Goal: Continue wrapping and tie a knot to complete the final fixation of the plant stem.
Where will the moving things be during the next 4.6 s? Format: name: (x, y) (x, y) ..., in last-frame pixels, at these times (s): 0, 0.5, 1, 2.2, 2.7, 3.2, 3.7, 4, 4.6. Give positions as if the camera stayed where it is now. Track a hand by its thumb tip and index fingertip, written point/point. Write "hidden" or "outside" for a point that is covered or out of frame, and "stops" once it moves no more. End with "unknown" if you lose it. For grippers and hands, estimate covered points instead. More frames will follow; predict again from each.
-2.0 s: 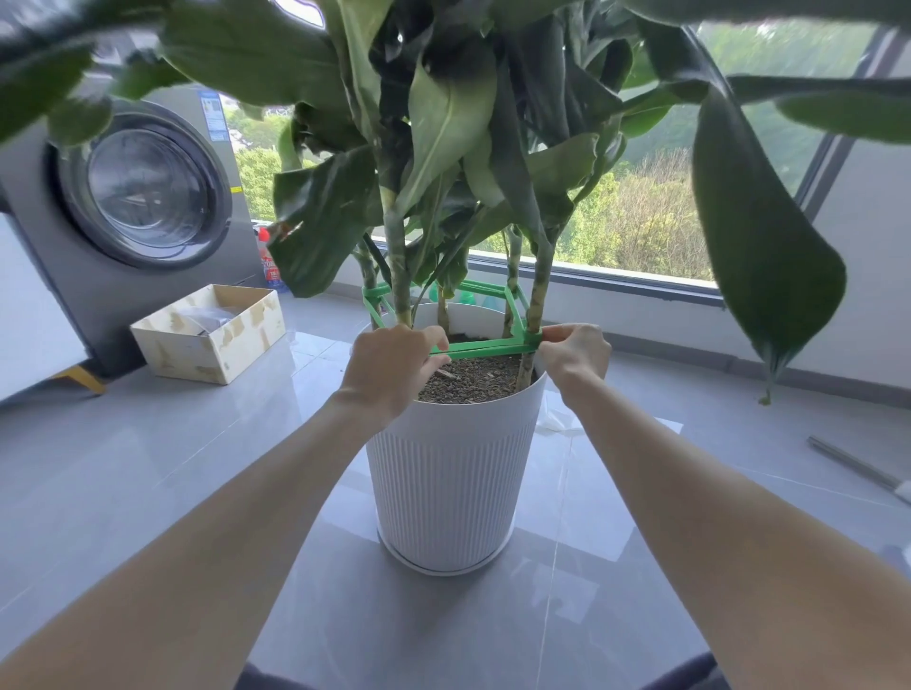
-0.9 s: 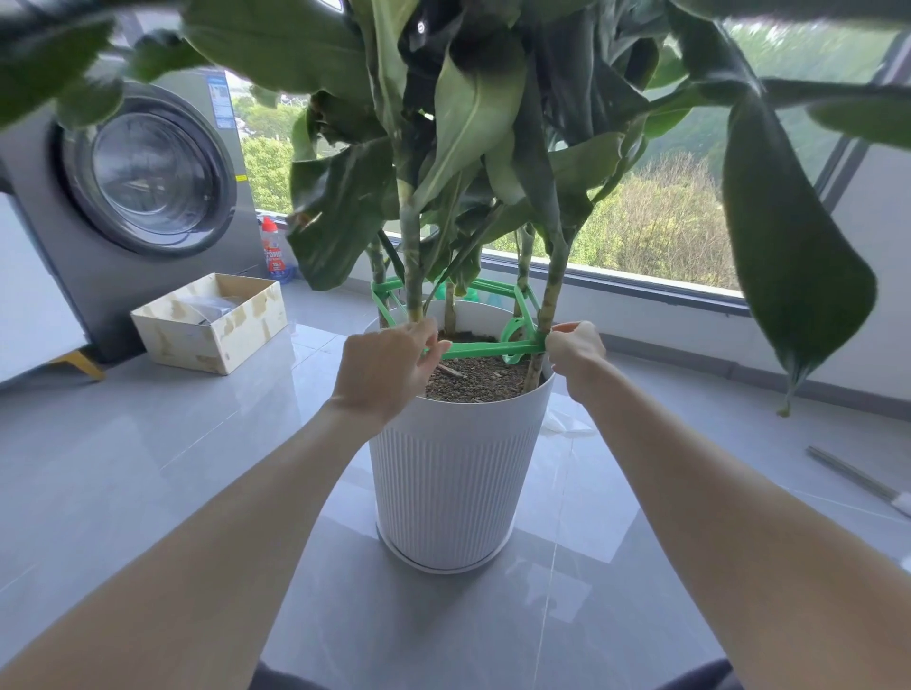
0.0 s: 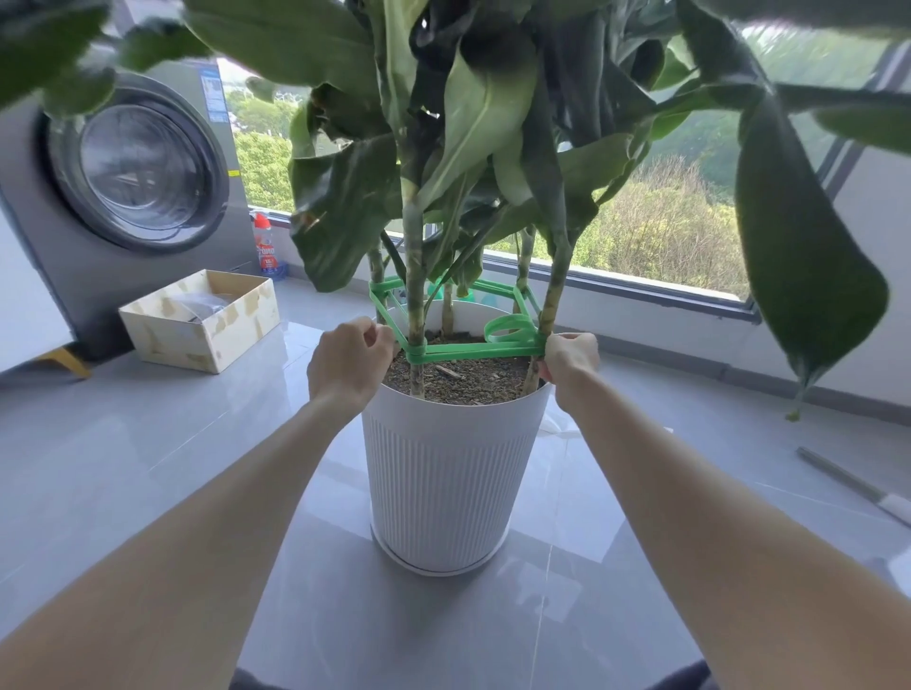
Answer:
green plant tie tape: (491, 346) (492, 344) (455, 348) (446, 345) stops
left hand: (378, 325)/(378, 352) (381, 332)/(391, 349) (373, 326)/(387, 335) (418, 353)/(410, 330) (430, 332)/(415, 339) (436, 332)/(424, 333) (433, 342)/(419, 345) (414, 347)/(408, 342) (424, 340)/(415, 337)
right hand: (551, 344)/(551, 344) (525, 333)/(523, 311) (467, 325)/(473, 317) (456, 325)/(436, 331) (455, 324)/(436, 330) (453, 329)/(448, 330) (445, 330)/(451, 319) (452, 333)/(454, 325) (435, 329)/(438, 330)

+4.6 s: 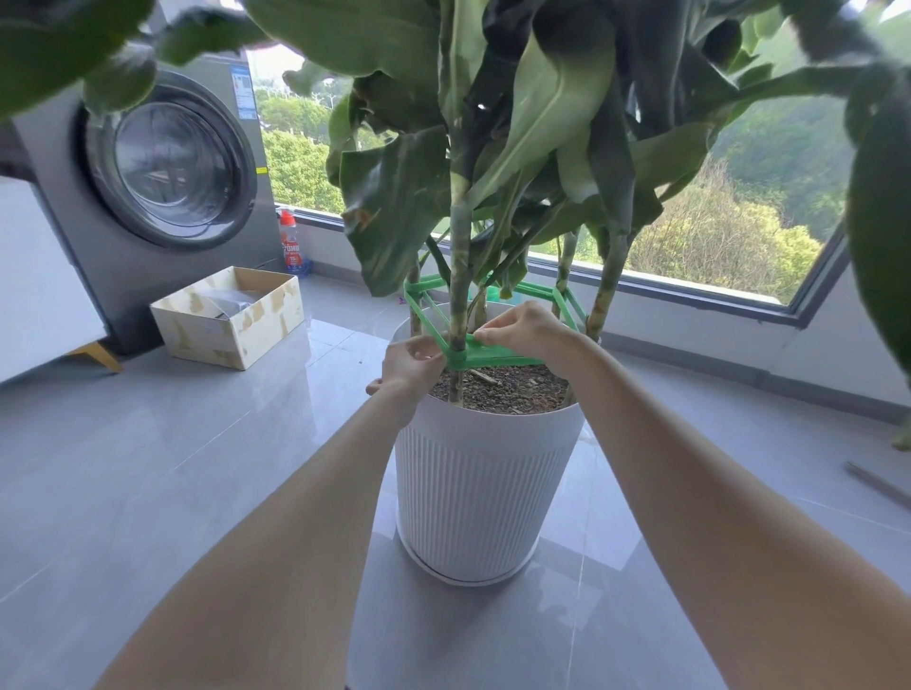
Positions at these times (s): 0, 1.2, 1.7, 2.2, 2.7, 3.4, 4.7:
green plant tie tape: (481, 354) (463, 358) (455, 359) (452, 358) (449, 361) (453, 356) (441, 368)
left hand: (463, 344)/(452, 340) (401, 355)/(426, 348) (396, 371)/(400, 364) (403, 363)/(409, 377) (409, 353)/(393, 395) (399, 345)/(398, 387) (400, 402)/(405, 415)
right hand: (476, 332)/(477, 333) (484, 338)/(478, 349) (484, 341)/(474, 347) (496, 340)/(475, 340) (484, 339)/(469, 348) (498, 346)/(477, 346) (491, 364)/(464, 361)

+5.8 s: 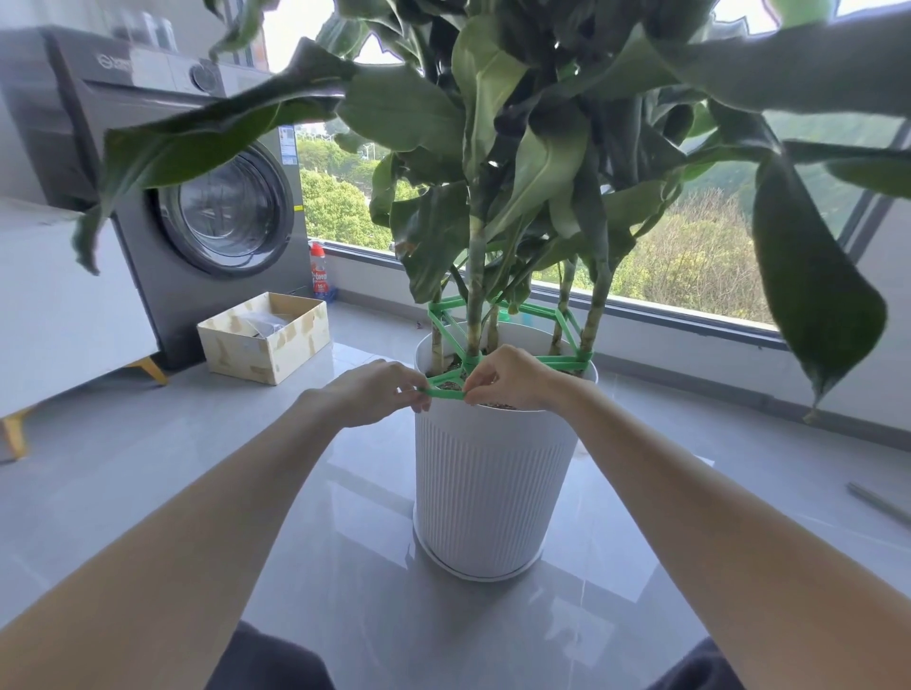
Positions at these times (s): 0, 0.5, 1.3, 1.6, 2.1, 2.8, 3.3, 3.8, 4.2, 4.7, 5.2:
green plant tie tape: (451, 380) (454, 385) (450, 386) (460, 390) (475, 381) (520, 379) (530, 371) (529, 364) (540, 363) stops
left hand: (420, 397)/(428, 407) (425, 401)/(433, 408) (420, 406)/(430, 414) (437, 408)/(442, 417) (438, 410)/(444, 417) (476, 378)/(469, 372) (480, 367)/(471, 363) (480, 363)/(459, 370) (503, 356)/(509, 347) (504, 361)/(504, 360) (498, 361)/(494, 363)
right hand: (463, 401)/(459, 398) (461, 409)/(461, 408) (459, 409)/(453, 393) (465, 415)/(463, 402) (485, 420)/(488, 425) (559, 443)/(562, 448) (585, 389)/(590, 400) (599, 375)/(598, 397) (594, 369)/(589, 388) (593, 364)/(591, 377) (585, 361)/(589, 371)

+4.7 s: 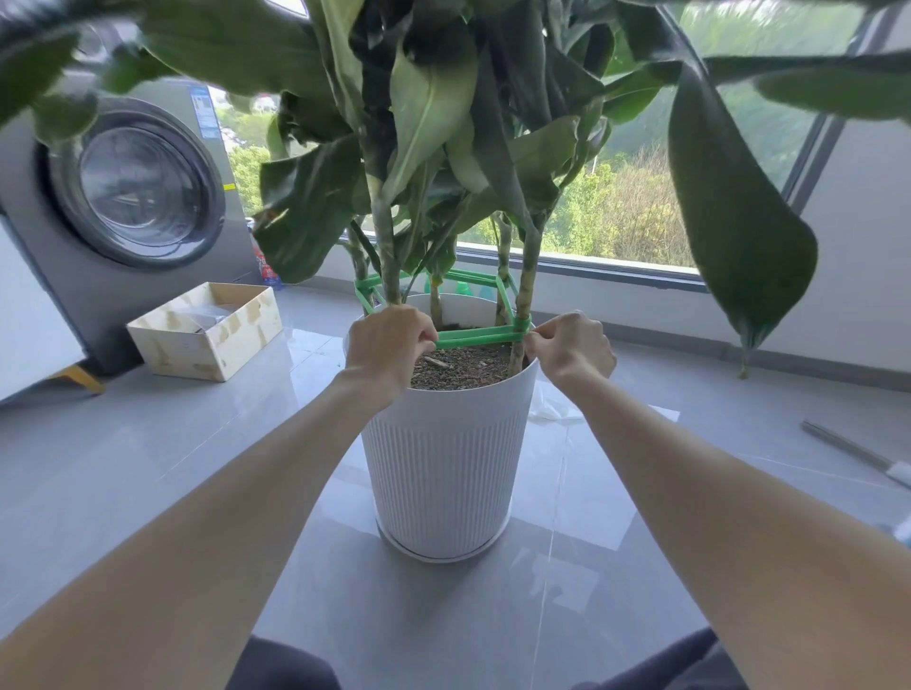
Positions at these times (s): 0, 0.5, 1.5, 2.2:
right hand: (530, 332)/(529, 346) (522, 330)/(528, 340) (519, 335)/(530, 330) (504, 337)/(501, 325)

